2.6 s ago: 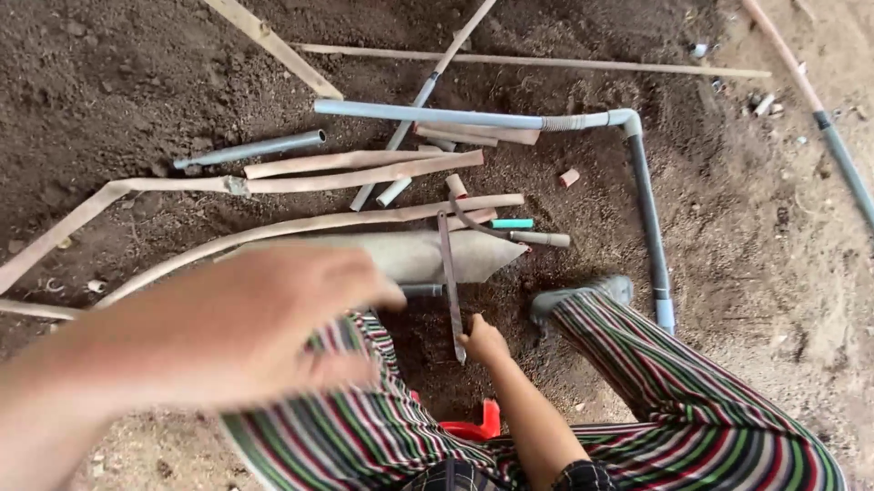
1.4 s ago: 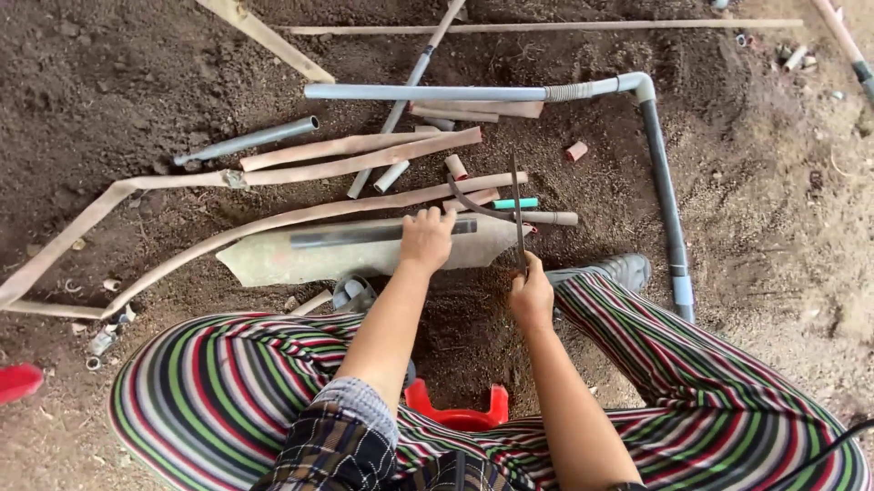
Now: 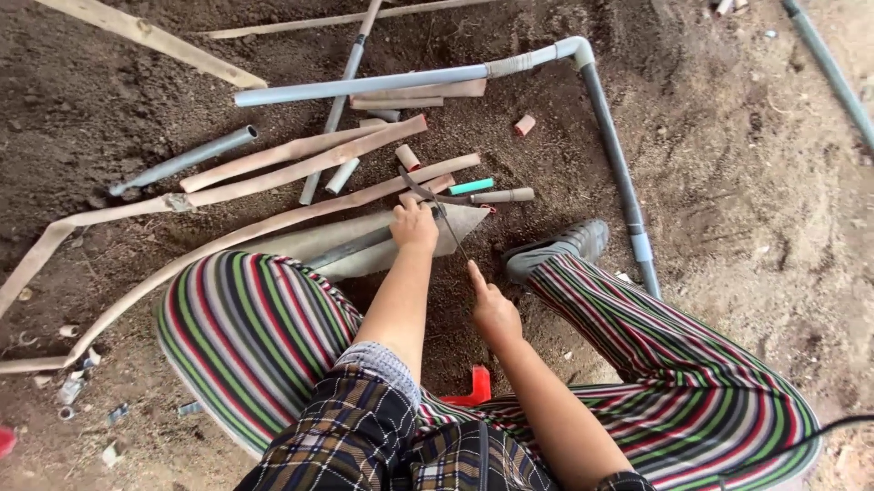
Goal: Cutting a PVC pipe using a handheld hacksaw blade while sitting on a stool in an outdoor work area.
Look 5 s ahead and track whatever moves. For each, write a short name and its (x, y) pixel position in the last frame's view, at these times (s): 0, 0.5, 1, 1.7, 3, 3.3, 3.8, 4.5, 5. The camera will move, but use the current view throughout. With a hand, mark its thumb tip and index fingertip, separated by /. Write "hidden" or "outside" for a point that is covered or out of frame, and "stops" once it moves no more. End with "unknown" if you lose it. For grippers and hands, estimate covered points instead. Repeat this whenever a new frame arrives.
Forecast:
hacksaw blade: (455, 239) (457, 246) (456, 242) (450, 231) (445, 236) (449, 237) (442, 233) (432, 258) (430, 246)
dark gray PVC pipe: (369, 241) (358, 249) (362, 250) (362, 250) (367, 255) (367, 255) (362, 253) (340, 244) (345, 262)
left hand: (426, 220)/(422, 211) (426, 227)/(423, 211) (431, 229)/(420, 211) (430, 229)/(418, 210) (423, 225)/(419, 223) (422, 225)/(419, 222) (414, 223)/(414, 226) (399, 223)/(397, 228) (394, 228)/(394, 232)
right hand: (488, 308)/(472, 266) (491, 308)/(474, 268) (492, 304)/(476, 262) (484, 303)/(468, 259) (478, 300)/(460, 258) (478, 301)/(461, 258) (481, 298)/(461, 257) (472, 319)/(450, 278) (467, 306)/(445, 265)

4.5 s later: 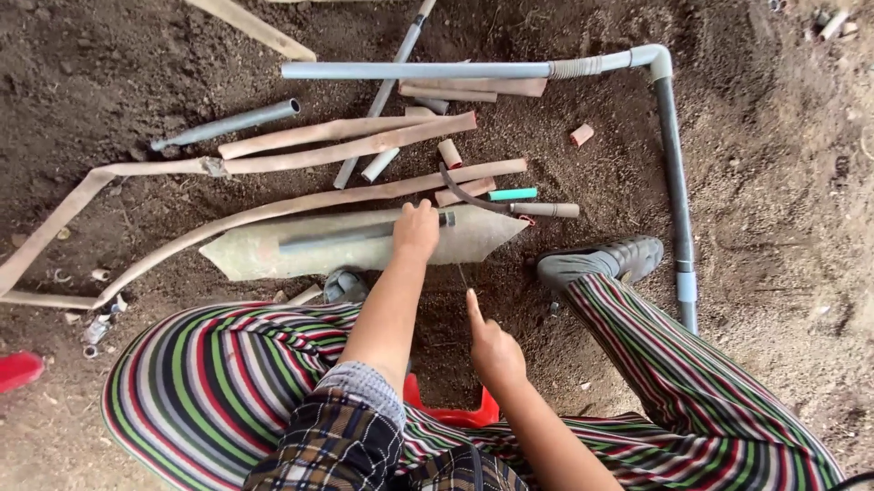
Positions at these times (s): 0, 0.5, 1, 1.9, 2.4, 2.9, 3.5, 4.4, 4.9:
hacksaw blade: (459, 267) (459, 254) (459, 246) (461, 264) (420, 218) (419, 220) (425, 230) (425, 229) (435, 247)
dark gray PVC pipe: (367, 233) (369, 252) (372, 258) (364, 257) (365, 266) (353, 266) (351, 259) (357, 269) (354, 273)
left hand: (430, 221)/(427, 225) (425, 225)/(423, 229) (431, 229)/(426, 232) (423, 231)/(429, 226) (410, 226)/(406, 234) (411, 232)/(405, 235) (408, 224)/(403, 232) (379, 242)/(379, 244) (382, 242)/(378, 245)
right hand: (492, 338)/(475, 292) (488, 325)/(472, 278) (485, 318)/(469, 272) (488, 335)/(471, 286) (466, 287)/(443, 244) (458, 285)/(432, 245) (461, 295)/(438, 252) (463, 287)/(440, 246) (513, 225)/(518, 206)

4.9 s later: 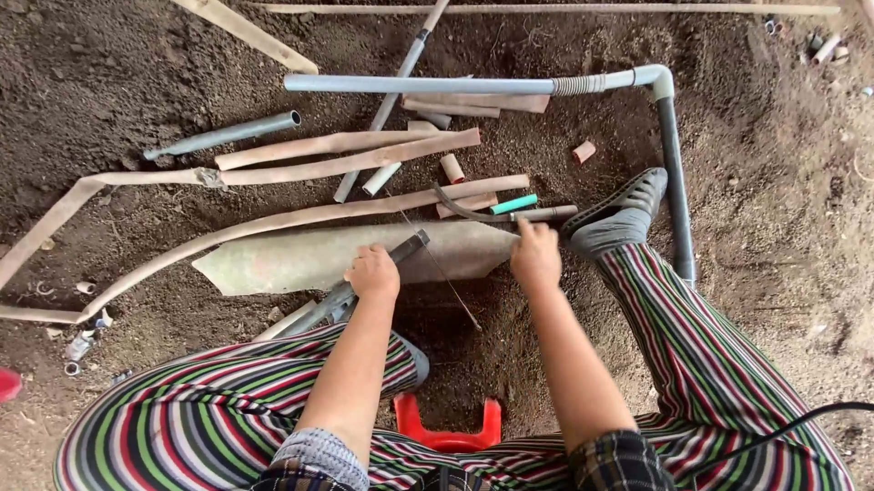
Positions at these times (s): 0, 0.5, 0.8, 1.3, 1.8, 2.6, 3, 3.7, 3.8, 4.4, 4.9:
hacksaw blade: (437, 265) (437, 265) (437, 265) (437, 265) (431, 258) (428, 254) (435, 260) (435, 259) (434, 257) (437, 255) (427, 248)
dark gray PVC pipe: (350, 289) (346, 289) (350, 290) (350, 291) (353, 289) (350, 290) (371, 286) (369, 281) (374, 285) (345, 289) (347, 288)
sickle with curved blade: (503, 218) (505, 224) (508, 195) (488, 152) stops
left hand: (379, 257)/(375, 261) (376, 257)/(372, 262) (376, 255)/(373, 263) (377, 253)/(376, 264) (381, 255)/(377, 264) (381, 264)/(383, 273) (391, 289)/(388, 294) (395, 281)/(389, 287) (406, 292)/(398, 298) (384, 264)/(385, 282) (381, 264)/(384, 281)
right hand: (514, 242)/(519, 222) (546, 217)/(541, 216) (545, 211)/(542, 196) (505, 200)/(510, 170) (452, 303)/(474, 284) (471, 323)/(459, 282) (477, 306)/(469, 289) (469, 309)/(472, 306) (469, 303)/(474, 303) (464, 304)/(472, 307) (452, 292)/(460, 297)

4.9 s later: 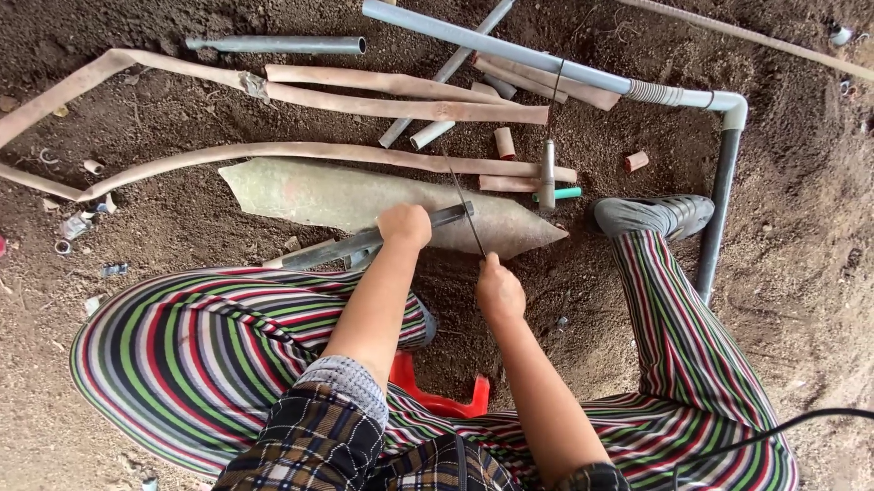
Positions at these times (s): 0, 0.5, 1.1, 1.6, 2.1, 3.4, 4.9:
hacksaw blade: (468, 217) (486, 252) (475, 238) (477, 248) (475, 244) (483, 254) (491, 254)
dark gray PVC pipe: (377, 236) (375, 239) (377, 242) (374, 243) (378, 244) (386, 243) (409, 233)
left hand: (416, 220)/(415, 238) (417, 221)/(416, 238) (419, 232)/(418, 245) (415, 232)/(412, 243) (416, 230)/(414, 238) (416, 232)/(416, 245) (434, 244)/(420, 232)
right hand: (483, 266)/(488, 272) (504, 309)/(507, 317) (492, 300)/(498, 305) (493, 312)/(500, 317) (492, 306)/(497, 310) (499, 310)/(506, 315) (508, 305)/(516, 307)

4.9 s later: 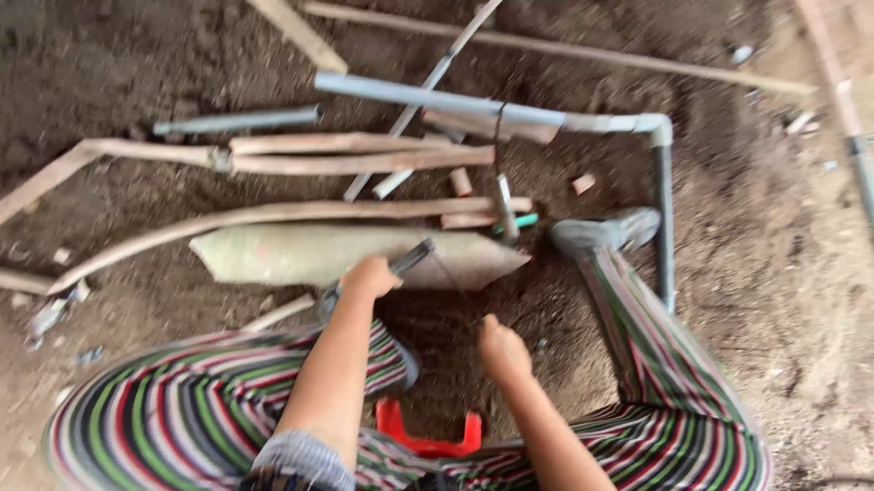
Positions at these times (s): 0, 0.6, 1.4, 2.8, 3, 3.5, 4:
hacksaw blade: (457, 285) (451, 276) (431, 256) (444, 274) (449, 279) (451, 285) (437, 264)
left hand: (399, 283)/(386, 273) (376, 274)/(379, 269) (381, 269)/(386, 282) (366, 267)/(373, 274) (379, 274)/(383, 282) (379, 273)/(384, 284) (370, 275)/(377, 276)
right hand: (480, 333)/(488, 334) (477, 323)/(484, 324) (462, 306)/(463, 299) (473, 329)/(479, 330) (476, 328)/(483, 333) (480, 329)/(481, 322) (466, 304)/(458, 280)

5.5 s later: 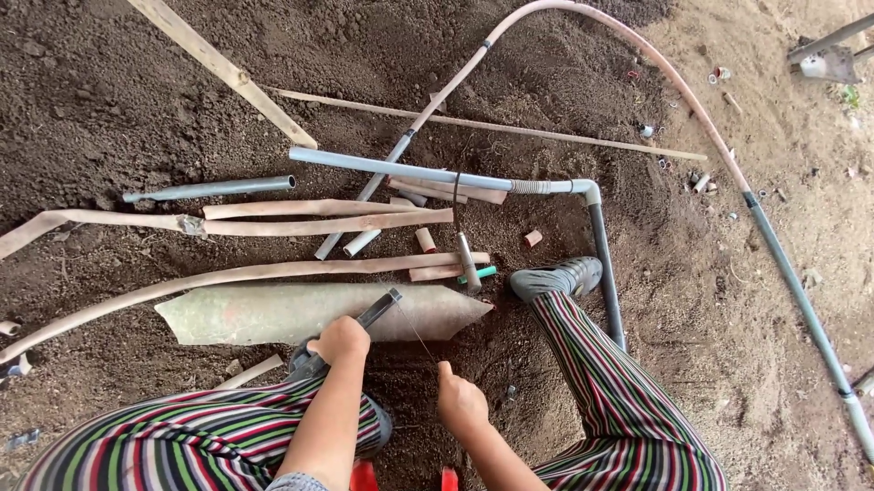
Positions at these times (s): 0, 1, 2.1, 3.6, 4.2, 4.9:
hacksaw blade: (415, 333) (421, 336) (407, 319) (410, 312) (411, 314) (415, 299)
left hand: (349, 335)/(356, 343) (367, 332)/(361, 345) (348, 333)/(352, 345) (352, 341)/(357, 346) (376, 336)/(364, 346) (390, 317)/(372, 323)
right hand: (456, 388)/(446, 365) (441, 376)/(446, 366) (452, 378)/(429, 339) (444, 371)/(425, 332) (448, 370)/(429, 333) (451, 351)/(441, 323)

